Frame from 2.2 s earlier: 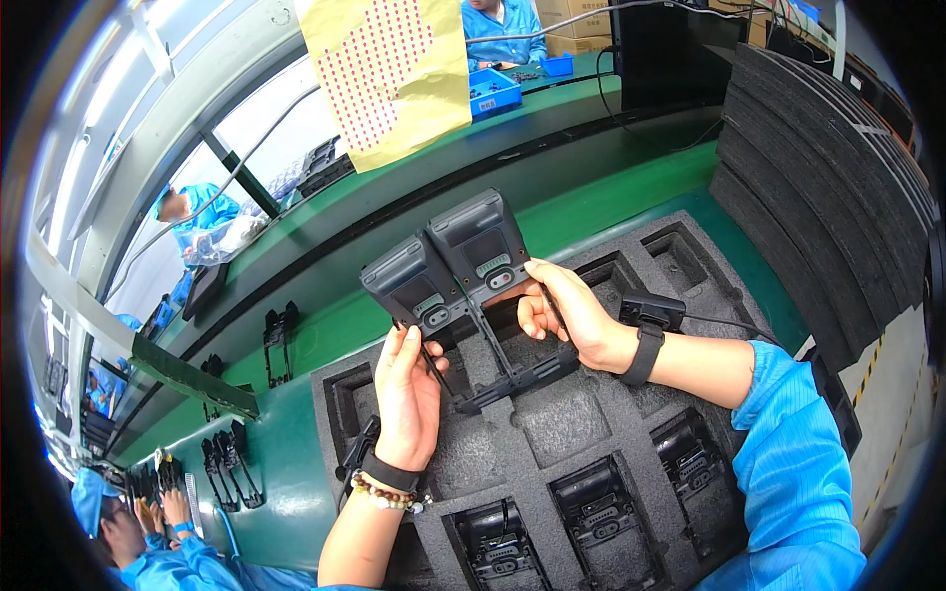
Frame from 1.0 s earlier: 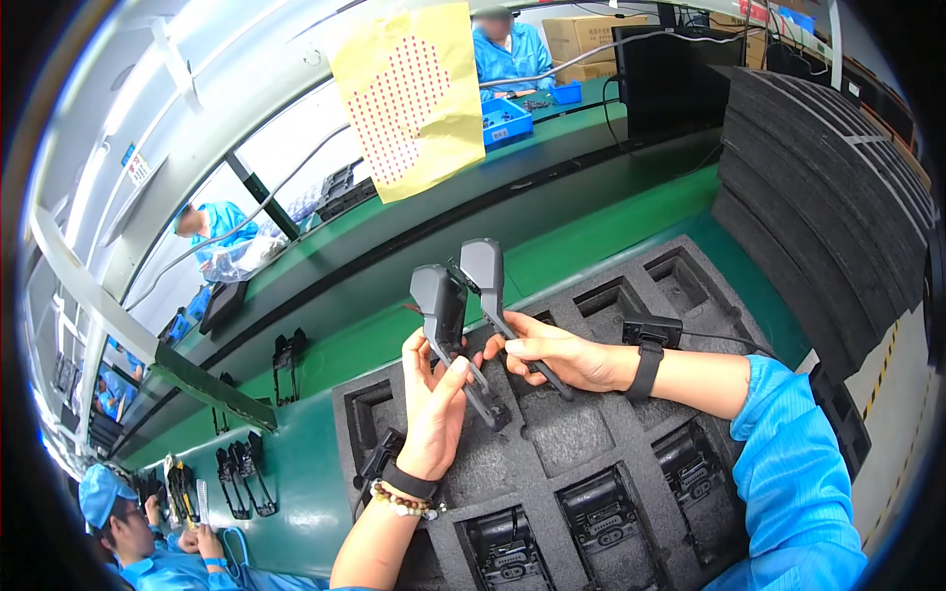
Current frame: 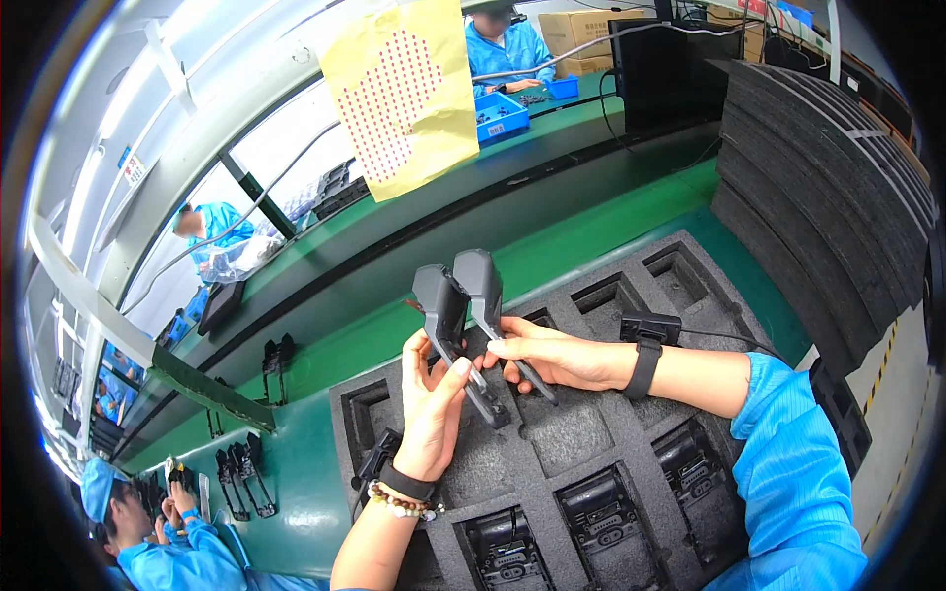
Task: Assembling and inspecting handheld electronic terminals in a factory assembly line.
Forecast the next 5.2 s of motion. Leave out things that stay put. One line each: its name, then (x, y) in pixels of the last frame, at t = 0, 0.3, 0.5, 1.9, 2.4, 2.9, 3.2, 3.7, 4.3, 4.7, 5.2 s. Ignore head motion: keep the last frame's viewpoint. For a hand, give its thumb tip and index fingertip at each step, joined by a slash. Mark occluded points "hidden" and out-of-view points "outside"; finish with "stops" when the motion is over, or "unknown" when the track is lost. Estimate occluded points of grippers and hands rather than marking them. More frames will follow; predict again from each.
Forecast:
black plastic terminal housing: (451, 337) (450, 337) (450, 338) (443, 340) (420, 270) (417, 295) (379, 311) stops
black plastic terminal housing: (491, 318) (488, 320) (488, 320) (510, 301) (514, 276) (519, 283) (525, 282) (520, 235) (537, 238) (526, 257) (526, 257)
left hand: (465, 361)/(439, 324) (466, 365)/(439, 325) (470, 367)/(441, 323) (455, 363)/(430, 323) (400, 260)/(394, 243) (388, 288)/(372, 265) (436, 320)/(430, 308) (444, 325)/(445, 330) (444, 327)/(446, 328) (430, 314)/(430, 321) (497, 549)/(466, 497)
right hand: (497, 345)/(480, 332) (495, 353)/(480, 331) (497, 352)/(478, 331) (513, 301)/(484, 323) (520, 266)/(487, 291) (517, 268)/(492, 296) (520, 275)/(508, 287) (524, 215)/(512, 231) (543, 210)/(555, 198) (614, 331)/(600, 289) (788, 432)/(794, 376)

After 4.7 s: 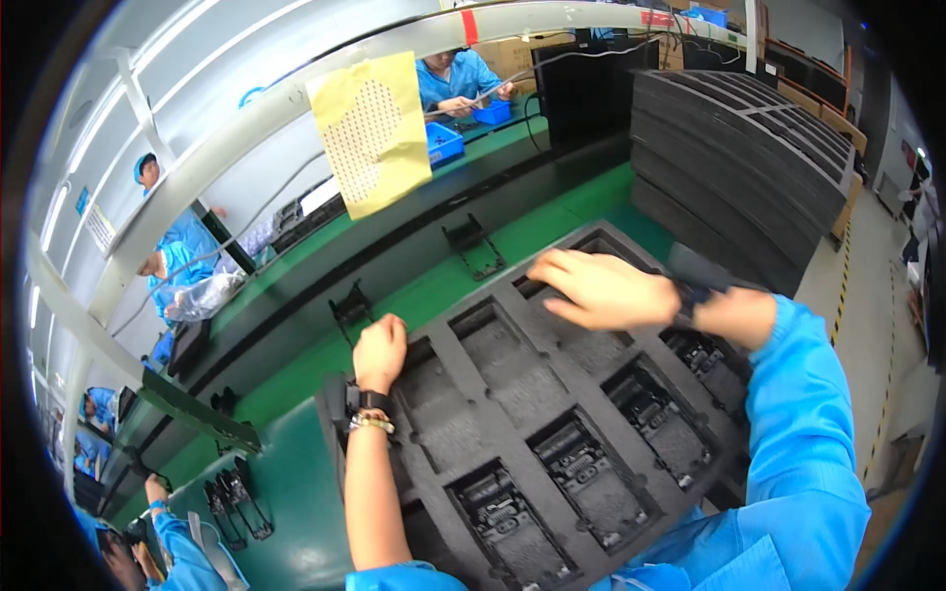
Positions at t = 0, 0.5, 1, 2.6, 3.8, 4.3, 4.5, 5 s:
black plastic terminal housing: (506, 520) (506, 520) (511, 521) hidden (424, 336) stops
black plastic terminal housing: (707, 362) (707, 362) (711, 366) (471, 272) (485, 293) stops
left hand: (397, 319)/(397, 328) (491, 510)/(454, 465) (488, 528)/(460, 486) (417, 348)/(421, 320) (382, 335)/(429, 311) unknown
right hand: (555, 305)/(538, 274) (732, 371)/(724, 321) (728, 354)/(714, 320) (487, 288)/(469, 252) (496, 268)/(468, 277) (499, 266)/(470, 277) stops

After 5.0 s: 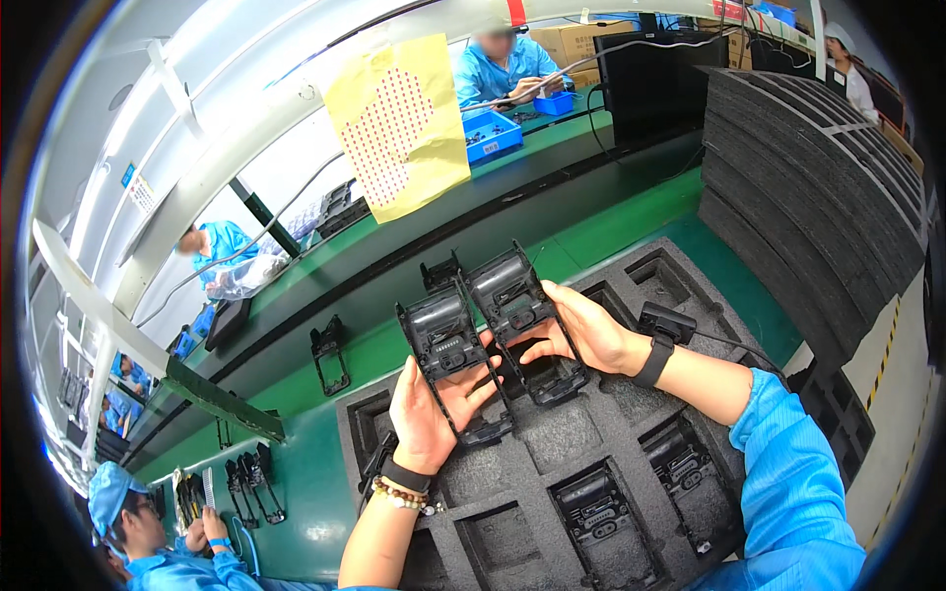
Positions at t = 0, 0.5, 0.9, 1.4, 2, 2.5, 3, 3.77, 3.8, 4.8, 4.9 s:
black plastic terminal housing: (452, 359) (452, 358) (452, 359) (455, 373) (467, 383) (469, 383) (469, 383) (471, 385) (471, 384) (430, 373) (428, 368)
black plastic terminal housing: (522, 318) (522, 317) (519, 313) (523, 315) (517, 339) (517, 340) (516, 340) (515, 342) (516, 342) (523, 318) (515, 322)
left hand: (409, 352)/(461, 326) (409, 353)/(461, 326) (411, 352)/(463, 326) (416, 361)/(456, 335) (452, 357)/(448, 338) (446, 355)/(458, 335) (445, 353)/(462, 340) (451, 357)/(457, 337) (451, 357)/(457, 337) (416, 354)/(444, 340) (415, 351)/(430, 343)
right hand: (547, 282)/(505, 296) (547, 282)/(508, 296) (550, 275)/(527, 288) (533, 300)/(505, 313) (517, 331)/(506, 348) (517, 333)/(506, 351) (515, 332)/(506, 349) (514, 335)/(504, 351) (513, 335)/(504, 351) (538, 285)/(499, 313) (535, 289)/(501, 311)

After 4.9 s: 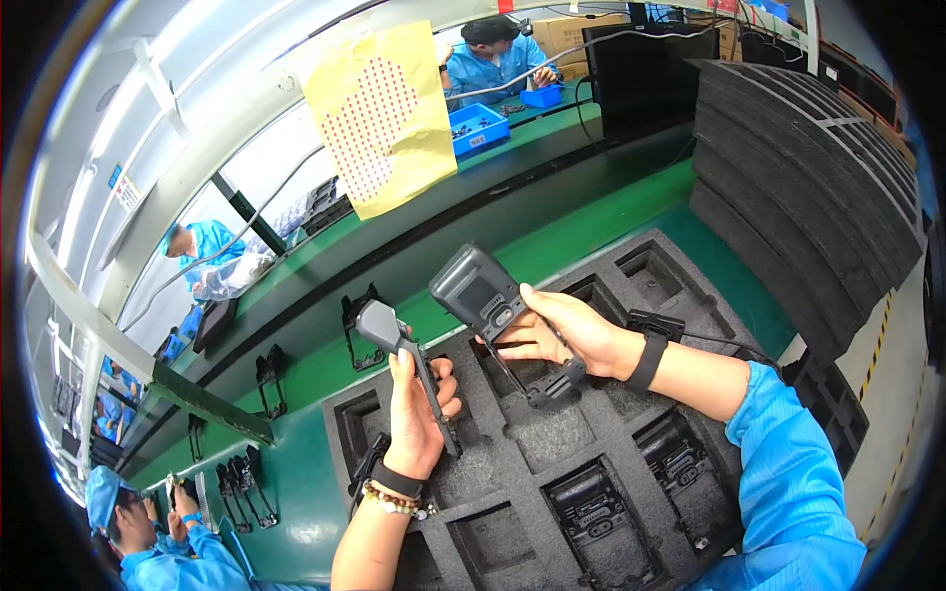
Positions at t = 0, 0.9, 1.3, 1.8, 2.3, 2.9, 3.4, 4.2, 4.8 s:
black plastic terminal housing: (414, 366) (439, 345) (437, 347) (434, 348) (433, 348) (431, 347) (440, 355) (455, 358) (454, 352)
black plastic terminal housing: (503, 318) (499, 308) (499, 309) (502, 309) (504, 312) (498, 310) (507, 307) stops
left hand: (400, 350)/(416, 341) (420, 351)/(429, 355) (411, 349)/(441, 338) (393, 347)/(447, 333) (396, 349)/(448, 336) (395, 349)/(439, 332) (403, 353)/(421, 327) (452, 371)/(435, 338) (452, 366)/(444, 338)
right hand: (523, 284)/(488, 306) (527, 281)/(496, 296) (526, 282)/(495, 298) (529, 281)/(499, 299) (527, 284)/(502, 302) (525, 282)/(500, 299) (525, 283)/(489, 324) (511, 293)/(498, 324) (508, 304)/(491, 335)

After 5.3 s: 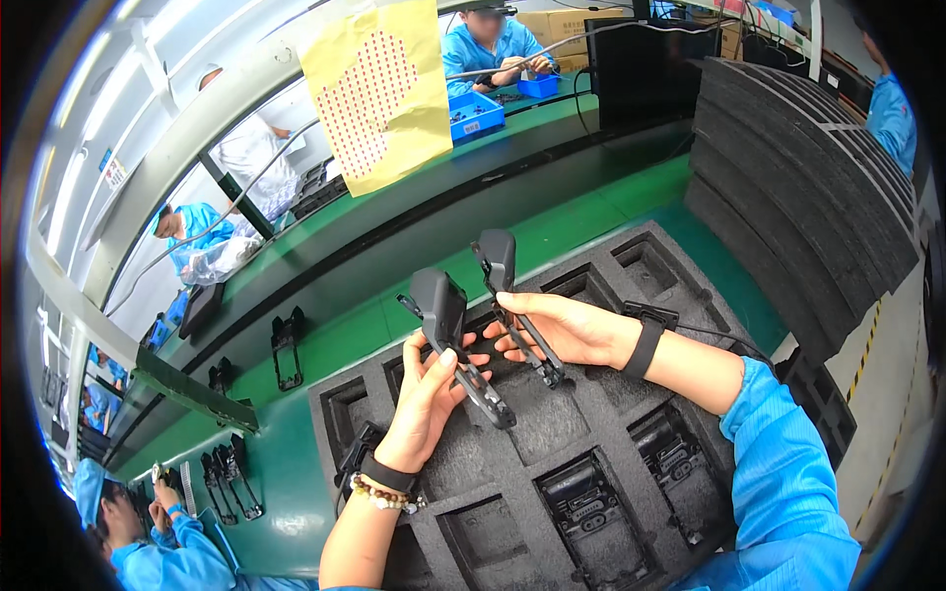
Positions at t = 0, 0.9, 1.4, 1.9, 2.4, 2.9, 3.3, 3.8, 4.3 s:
black plastic terminal housing: (451, 340) (427, 390) (413, 346) (416, 365) (452, 347) (452, 347) (434, 347) (425, 347) (424, 346)
black plastic terminal housing: (510, 303) (486, 380) (492, 312) (516, 295) (510, 298) (508, 301) (509, 301) (500, 297) (499, 295)
left hand: (448, 349)/(446, 327) (484, 415)/(441, 331) (463, 375)/(441, 329) (378, 340)/(433, 338) (411, 339)/(435, 329) (425, 338)/(440, 337) (415, 342)/(458, 317) (375, 335)/(449, 314) (378, 335)/(445, 312)
right hand: (503, 294)/(496, 315) (517, 393)/(469, 320) (501, 372)/(485, 269) (525, 268)/(479, 305) (523, 266)/(475, 316) (516, 276)/(480, 320) (516, 273)/(478, 319) (518, 270)/(469, 311) (523, 264)/(488, 288)

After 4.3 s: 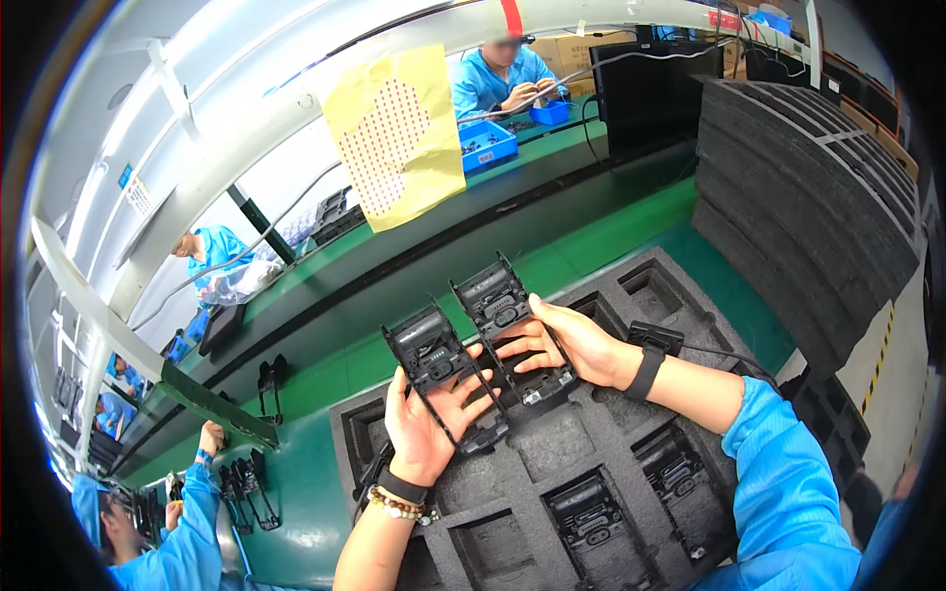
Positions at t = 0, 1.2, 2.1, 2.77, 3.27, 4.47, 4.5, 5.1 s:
black plastic terminal housing: (440, 372) (408, 322) (364, 350) stops
black plastic terminal housing: (510, 325) (532, 310) (500, 250) (499, 293) stops
black plastic terminal housing: (593, 525) (593, 525) (593, 525) (593, 525) (608, 540) (513, 398) (520, 401) (467, 341)
black plastic terminal housing: (676, 473) (676, 473) (676, 473) (676, 473) (683, 479) (649, 359) (641, 344) (509, 331)
left hand: (398, 362)/(461, 341) (394, 322)/(375, 306) (442, 354)/(441, 360) (424, 349)/(419, 358) (559, 566)/(583, 551) (462, 418)/(460, 396) (467, 412)/(467, 384) (451, 368)/(429, 342)
right hand: (533, 296)/(501, 318) (524, 295)/(513, 304) (510, 233)/(511, 239) (562, 387)/(562, 351) (708, 490)/(709, 436) (689, 352)/(671, 291) (676, 334)/(657, 270) (518, 335)/(498, 305)

